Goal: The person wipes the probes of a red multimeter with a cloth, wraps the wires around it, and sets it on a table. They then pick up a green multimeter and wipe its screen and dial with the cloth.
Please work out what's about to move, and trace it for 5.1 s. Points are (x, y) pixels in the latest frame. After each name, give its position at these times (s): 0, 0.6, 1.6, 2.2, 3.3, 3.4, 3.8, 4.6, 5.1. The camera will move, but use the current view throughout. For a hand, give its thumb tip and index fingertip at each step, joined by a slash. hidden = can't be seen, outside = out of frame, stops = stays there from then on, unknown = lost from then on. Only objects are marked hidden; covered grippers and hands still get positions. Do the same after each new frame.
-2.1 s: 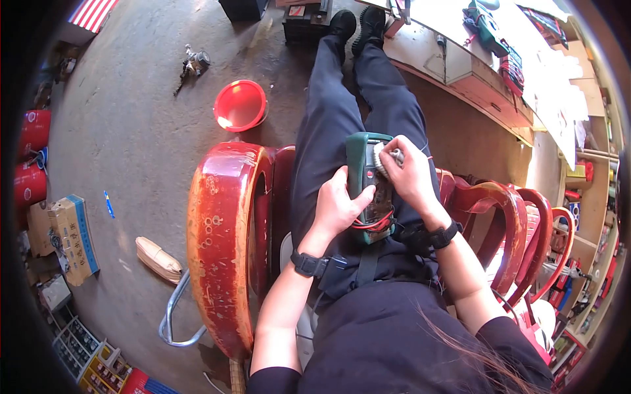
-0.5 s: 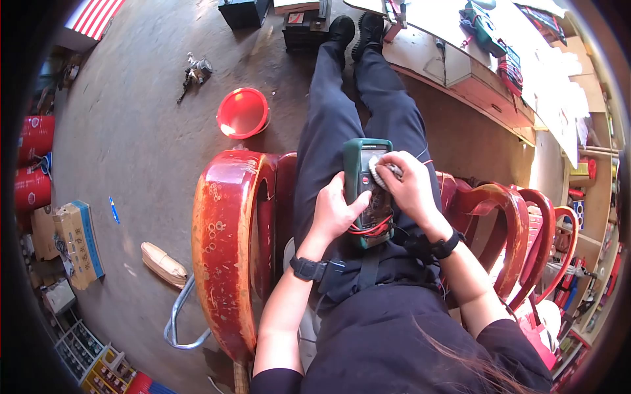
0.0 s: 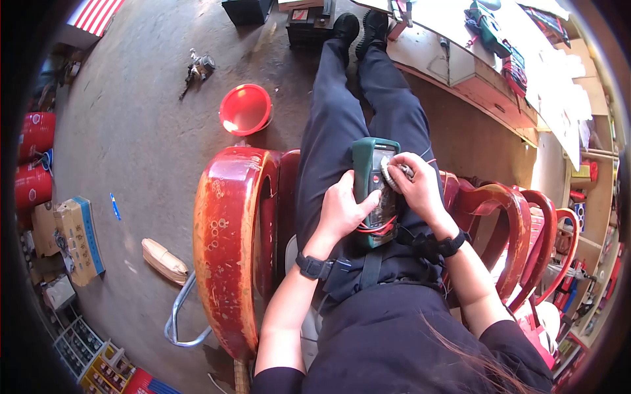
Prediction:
small whitish cloth: (389, 170) (389, 169) (389, 167) (390, 167) (392, 164) (393, 161) (392, 165) (368, 170) (371, 169)
right hand: (390, 169)/(393, 164) (387, 166)/(392, 164) (386, 164)/(390, 165) (388, 161)/(394, 160) (391, 160)/(399, 159) (392, 156)/(400, 155) (392, 159)/(400, 159) (368, 168)/(373, 161) (369, 166)/(375, 161)

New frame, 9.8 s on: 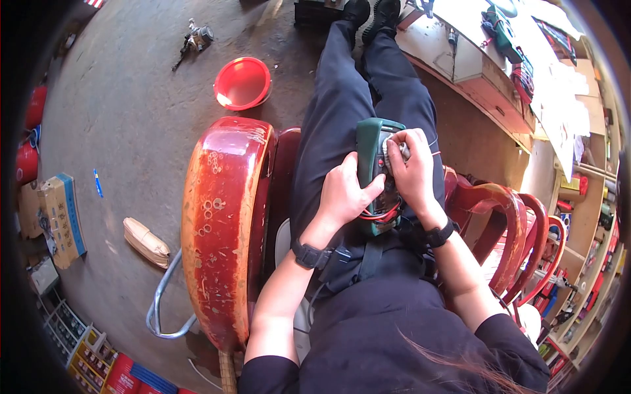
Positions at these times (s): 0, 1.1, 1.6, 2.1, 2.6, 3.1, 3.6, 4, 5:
small whitish cloth: (391, 149) (404, 153) (405, 150) (404, 152) (403, 151) stops
right hand: (389, 144)/(396, 142) (401, 140)/(411, 144) (400, 136)/(413, 147) (400, 138)/(411, 146) (399, 138)/(410, 138) (398, 138)/(406, 132) stops

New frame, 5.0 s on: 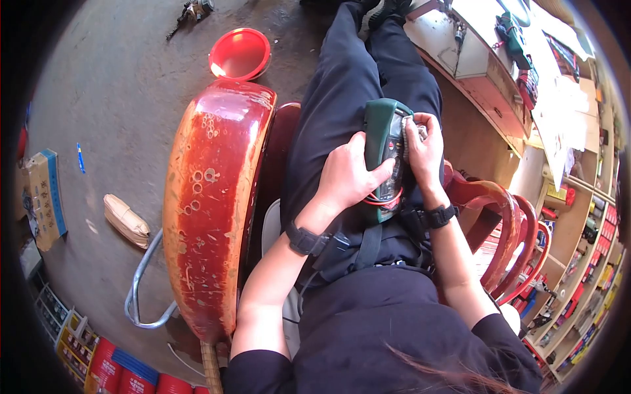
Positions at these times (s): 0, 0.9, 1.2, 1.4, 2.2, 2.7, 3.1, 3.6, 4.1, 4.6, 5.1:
small whitish cloth: (410, 133) (411, 130) (411, 140) (409, 155) (406, 142) (413, 142) (405, 135) (399, 127) (403, 129) stops
right hand: (406, 119)/(412, 117) (409, 117)/(414, 116) (409, 123)/(416, 122) (408, 138)/(412, 137) (398, 136)/(408, 135) (408, 134)/(416, 137) (402, 126)/(413, 129) (395, 117)/(404, 123) stops

